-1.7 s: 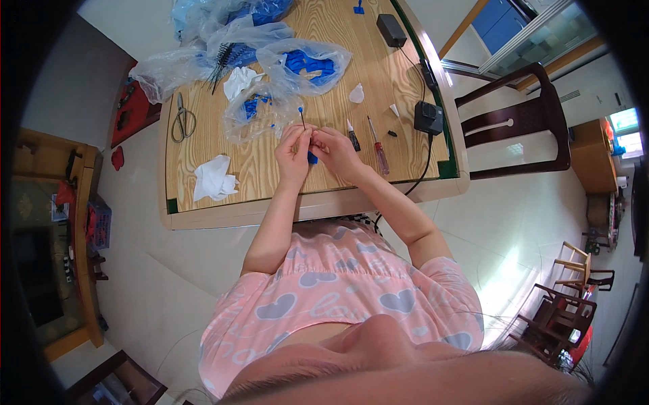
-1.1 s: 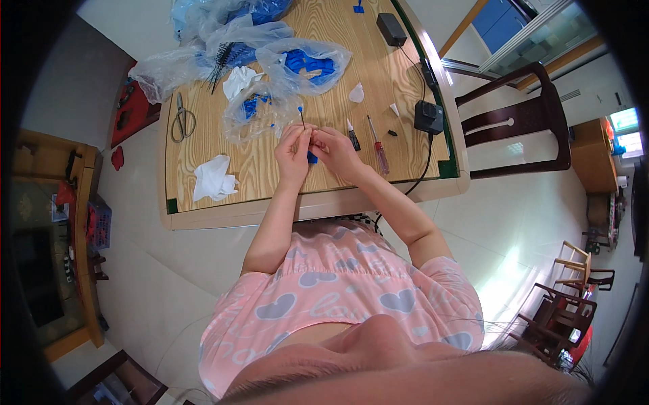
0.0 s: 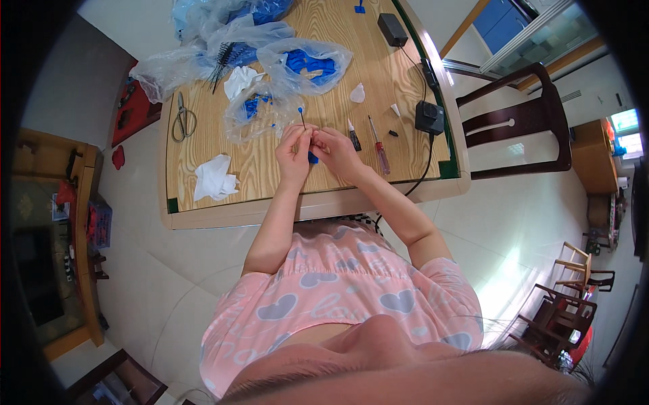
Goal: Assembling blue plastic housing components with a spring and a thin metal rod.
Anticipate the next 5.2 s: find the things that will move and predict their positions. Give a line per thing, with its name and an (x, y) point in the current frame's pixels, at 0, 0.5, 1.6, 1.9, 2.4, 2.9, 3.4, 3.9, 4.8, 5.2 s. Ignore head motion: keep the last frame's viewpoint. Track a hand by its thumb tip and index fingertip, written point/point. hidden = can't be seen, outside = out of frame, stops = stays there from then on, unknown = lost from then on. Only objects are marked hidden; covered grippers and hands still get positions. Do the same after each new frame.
coiled metal antenna with blue base and tip: (305, 129) (305, 129) (306, 129) (305, 129) (305, 130) (305, 130) (305, 130) (306, 129) (306, 130) (318, 114)
left hand: (308, 132)/(312, 130) (308, 132)/(312, 130) (308, 131)/(312, 130) (308, 132)/(312, 130) (308, 132)/(312, 131) (308, 132)/(312, 130) (309, 132)/(312, 130) (309, 132)/(312, 130) (308, 131)/(313, 130) (293, 138)/(280, 116)
right hand: (313, 149)/(313, 141) (313, 149)/(314, 141) (312, 149)/(318, 146) (312, 149)/(317, 146) (311, 149)/(317, 145) (311, 149)/(316, 144) (312, 149)/(315, 144) (312, 149)/(314, 141) (312, 150)/(315, 144) (314, 136)/(321, 132)

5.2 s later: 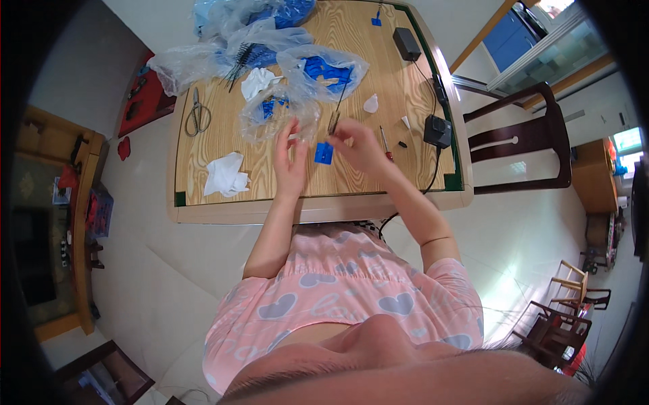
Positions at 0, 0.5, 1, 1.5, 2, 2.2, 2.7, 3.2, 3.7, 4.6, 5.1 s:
coiled metal antenna with blue base and tip: (334, 122) (295, 82) (297, 77) (308, 75) (338, 92) (341, 94) (325, 95) (328, 95) (328, 105) (310, 106) (309, 105)
left hand: (308, 142)/(297, 120) (297, 130)/(304, 123) (300, 124)/(311, 119) (308, 124)/(317, 119) (299, 126)/(296, 116) (299, 127)/(296, 117) (311, 136)/(308, 131) (317, 140)/(315, 137) (318, 146)/(317, 144) (314, 151)/(323, 151) (312, 151)/(324, 152)
right hand: (329, 142)/(335, 139) (294, 109)/(298, 108) (300, 105)/(300, 107) (306, 103)/(306, 105) (316, 109)/(311, 105) (314, 113)/(309, 109) (324, 107)/(322, 104) (320, 111)/(323, 112) (331, 80)/(330, 76) (309, 130)/(308, 129) (311, 127)/(309, 131)

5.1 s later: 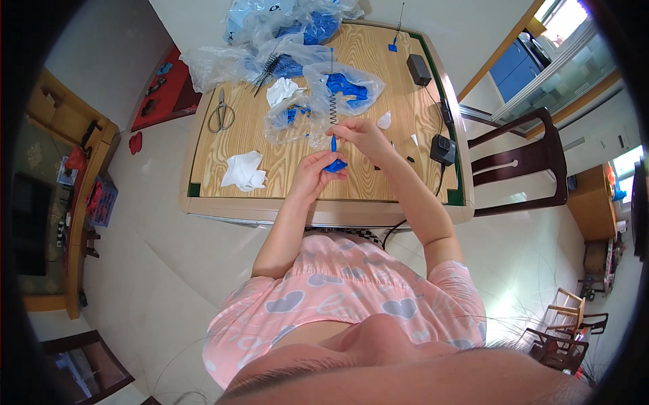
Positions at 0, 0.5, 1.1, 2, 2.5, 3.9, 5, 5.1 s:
coiled metal antenna with blue base and tip: (333, 111) (329, 114) (328, 118) (340, 120) (381, 70) (386, 32) (385, 25) (385, 25)
left hand: (331, 153)/(341, 156) (326, 156)/(336, 160) (335, 155)/(337, 153) (338, 159)/(339, 157) (328, 171)/(325, 154) (300, 213)/(305, 206) (308, 179)/(296, 192) (308, 179)/(296, 193)
right hand: (332, 131)/(330, 135) (333, 141)/(329, 144) (332, 144)/(333, 142) (335, 139)/(338, 139) (374, 88)/(375, 87) (374, 59)/(377, 51) (360, 105)/(376, 118) (336, 147)/(348, 156)

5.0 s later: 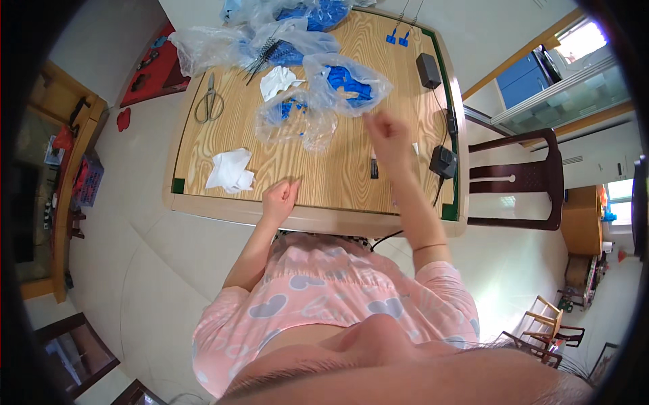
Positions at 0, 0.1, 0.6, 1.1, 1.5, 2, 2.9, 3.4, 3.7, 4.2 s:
blue square plastic plate with studs: hidden hidden hidden hidden hidden (355, 88) (313, 165) (309, 160) stops
blue plastic housing with round hole: hidden hidden hidden hidden hidden hidden hidden hidden (340, 103) (323, 160)
left hand: (297, 182)/(284, 197) (298, 183)/(284, 197) (310, 153)/(310, 149) (350, 93)/(355, 86) (346, 92)/(353, 85) (347, 89)/(354, 77) (308, 164)/(310, 153) (295, 161)/(298, 148) (297, 159)/(297, 147) (314, 162)/(320, 157)
right hand: (363, 113)/(379, 129) (331, 154)/(343, 165) (328, 170)/(337, 178) (328, 173)/(339, 183) (325, 173)/(336, 183) (360, 94)/(363, 85) (352, 89)/(353, 83) (347, 94)/(356, 84) (338, 115)/(349, 102) (330, 171)/(337, 160)

